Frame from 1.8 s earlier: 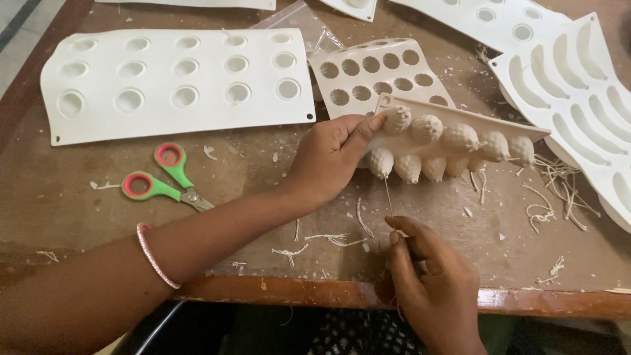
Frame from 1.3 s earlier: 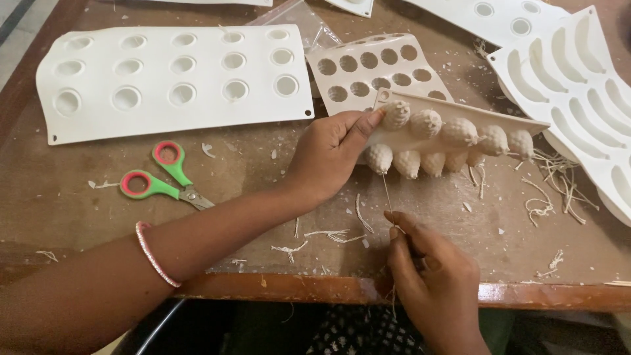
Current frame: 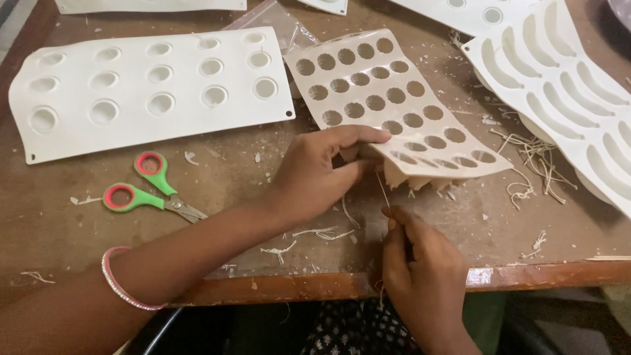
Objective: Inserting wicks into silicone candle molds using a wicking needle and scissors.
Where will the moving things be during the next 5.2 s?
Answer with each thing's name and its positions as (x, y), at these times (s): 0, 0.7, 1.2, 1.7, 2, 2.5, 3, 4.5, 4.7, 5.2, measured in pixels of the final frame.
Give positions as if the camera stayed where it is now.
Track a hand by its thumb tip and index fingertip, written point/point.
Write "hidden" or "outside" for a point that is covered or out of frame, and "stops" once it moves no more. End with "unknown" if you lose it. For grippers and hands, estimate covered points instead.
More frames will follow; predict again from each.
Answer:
beige silicone berry mold: (389, 108) (391, 108) (395, 104) (394, 101) (395, 101) (396, 103) (398, 107) (407, 108) (407, 110) (401, 109)
white cotton wick: (382, 294) (380, 295) (385, 295) (388, 288) (389, 285) (391, 279) (399, 274) (386, 262) (383, 257) (390, 269)
left hand: (370, 165)/(389, 137) (372, 154)/(381, 136) (370, 155)/(380, 135) (374, 153)/(379, 144) (374, 152)/(380, 143) (370, 159)/(380, 134) (374, 168)/(387, 142) (377, 174)/(393, 154) (380, 174)/(394, 155) (379, 167)/(396, 153)
right hand: (393, 226)/(392, 210) (392, 222)/(392, 211) (397, 222)/(398, 208) (398, 222)/(396, 209) (398, 221)/(397, 210) (401, 213)/(397, 207) (400, 215)/(392, 212) (390, 205)/(382, 199) (387, 201)/(375, 199) (398, 219)/(384, 221)

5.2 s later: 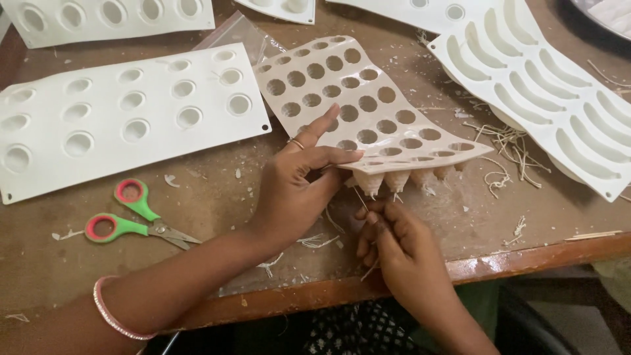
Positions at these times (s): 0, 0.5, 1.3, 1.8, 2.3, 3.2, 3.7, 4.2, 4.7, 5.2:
beige silicone berry mold: (360, 111) (369, 112) (349, 125) (344, 118) (337, 113) stops
metal wicking needle: (361, 199) (342, 143) (352, 144) (349, 139) (351, 123) (361, 126) (365, 130) (369, 127) (373, 126) (375, 124)
white cotton wick: (370, 269) (364, 257) (356, 221) (358, 216) (365, 209) (355, 201) (357, 198) (358, 205) (358, 206) (363, 209)
left hand: (346, 170)/(359, 155) (353, 173)/(364, 160) (360, 176)/(334, 165) (359, 171)/(342, 161) (361, 174)/(351, 166) (350, 168)/(359, 150) (356, 170)/(364, 152) (354, 174)/(363, 158) stops
right hand: (372, 219)/(360, 222) (367, 207)/(357, 209) (361, 153)/(358, 165) (350, 139)/(346, 161) (353, 125)/(346, 142) (363, 112)/(356, 126) (368, 109)/(359, 124) (374, 110)/(364, 121) (380, 105)/(368, 116) (381, 103)/(371, 114)

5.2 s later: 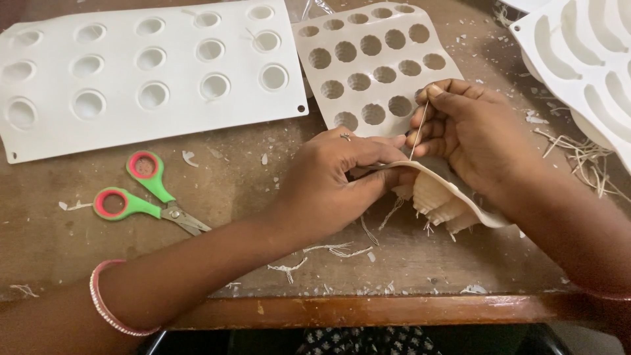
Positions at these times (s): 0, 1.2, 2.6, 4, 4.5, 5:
beige silicone berry mold: (389, 100) (401, 122) (397, 118) (394, 112) (400, 112) (402, 114)
metal wicking needle: (423, 116) hidden (435, 118) (434, 106) (436, 111) (432, 126)
white cotton wick: (390, 212) (413, 186) (415, 176) (406, 157) (411, 230) (411, 179)
left hand: (388, 179)/(405, 161) (393, 207)/(403, 200) (398, 196)/(388, 182) (401, 178)/(392, 176) (404, 180)/(392, 177) (404, 196)/(386, 183)
right hand: (436, 91)/(420, 103) (492, 56)/(472, 70) (418, 151)/(417, 165) (413, 128)/(414, 146) (426, 162)/(387, 135) (415, 168)/(408, 166)

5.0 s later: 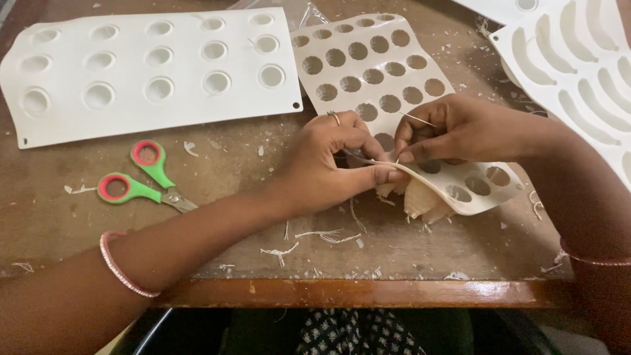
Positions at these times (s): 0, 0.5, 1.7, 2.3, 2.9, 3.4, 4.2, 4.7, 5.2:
beige silicone berry mold: (391, 106) (394, 107) (392, 105) (389, 120) (383, 138) (371, 129) stops
metal wicking needle: (419, 119) (419, 123) (425, 100) (562, 189) outside outside (629, 232) outside outside
white cotton wick: (398, 160) (405, 154) (397, 143) (378, 154) stops
white cotton wick: hidden hidden hidden hidden hidden hidden (529, 188) (537, 197) (558, 236)
left hand: (394, 179)/(377, 168) (396, 172)/(384, 169) (394, 178)/(383, 176) (347, 206)/(392, 177) (433, 244)/(437, 233) (494, 229)/(495, 202) (512, 196)/(497, 186) (549, 193)/(525, 195) (565, 216)/(544, 219)
right hand: (404, 157)/(398, 158) (407, 146)/(403, 155) (407, 118)/(402, 136) (604, 133)/(597, 138) outside outside outside outside (537, 234)/(527, 221)

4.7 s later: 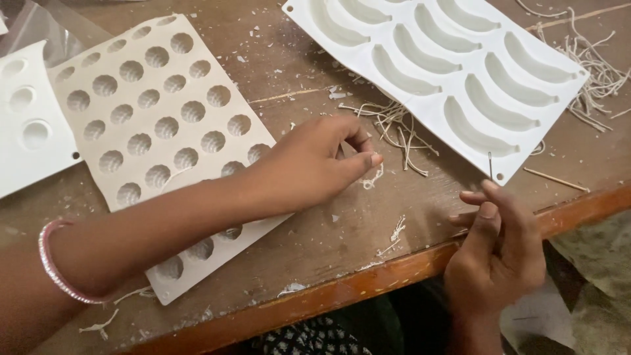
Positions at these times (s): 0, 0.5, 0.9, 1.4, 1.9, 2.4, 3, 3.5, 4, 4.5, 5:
metal wicking needle: (491, 170) (470, 161) (449, 152) (288, 200) (274, 205) (258, 212) (221, 174) (232, 178) (187, 170) (188, 190) (260, 220)
white cotton wick: (379, 164) (379, 211) (192, 277) (283, 212) (287, 212) (337, 234) (340, 206) (297, 235) (245, 250) (287, 222) (307, 215)
left hand: (379, 160)/(366, 165) (351, 200)/(353, 200) (255, 206)/(269, 214) (252, 224)/(265, 216) (255, 229)/(265, 191) (247, 216)/(263, 213) (238, 219)/(252, 208) (267, 239)/(284, 216) (244, 221)/(257, 219) (245, 225)/(263, 217) (263, 239)/(300, 211)
right hand: (489, 204)/(492, 187) (362, 213)/(357, 199) (396, 180)/(427, 161) (297, 220)/(288, 205) (287, 241)/(282, 227) (344, 215)/(334, 202) (336, 215)/(328, 189) (282, 245)/(297, 199) (343, 222)/(356, 181) (303, 231)/(297, 222) (307, 230)/(311, 217)

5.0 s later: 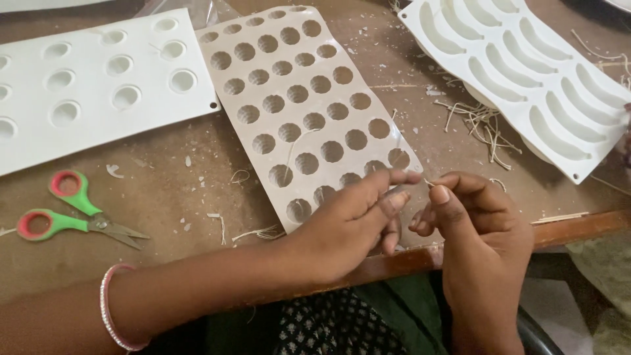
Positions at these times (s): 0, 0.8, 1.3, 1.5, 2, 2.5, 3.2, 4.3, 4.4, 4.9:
metal wicking needle: (387, 182) (387, 192) (401, 196) (400, 200) (406, 204) (404, 203) (400, 202) stops
white cotton wick: (429, 183) (429, 184) (437, 181) (447, 181) (426, 177) (420, 182) (413, 182) (419, 174) (418, 174) (413, 180)
left hand: (401, 194)/(419, 181) (408, 202)/(407, 202) (402, 195)/(401, 192) (407, 202)/(410, 199) (411, 209)/(414, 204) (413, 213)/(416, 202) (408, 205)/(414, 202) (407, 203)/(409, 204) (408, 202)/(410, 204) (406, 202)/(406, 209)
right hand: (440, 191)/(437, 183) (438, 192)/(445, 184) (449, 183)/(454, 180) (458, 181)/(461, 178) (436, 175)/(441, 174) (429, 174)/(439, 171) (418, 175)/(427, 173) (428, 175)/(432, 168) (428, 173)/(432, 168) (420, 180)/(428, 173)

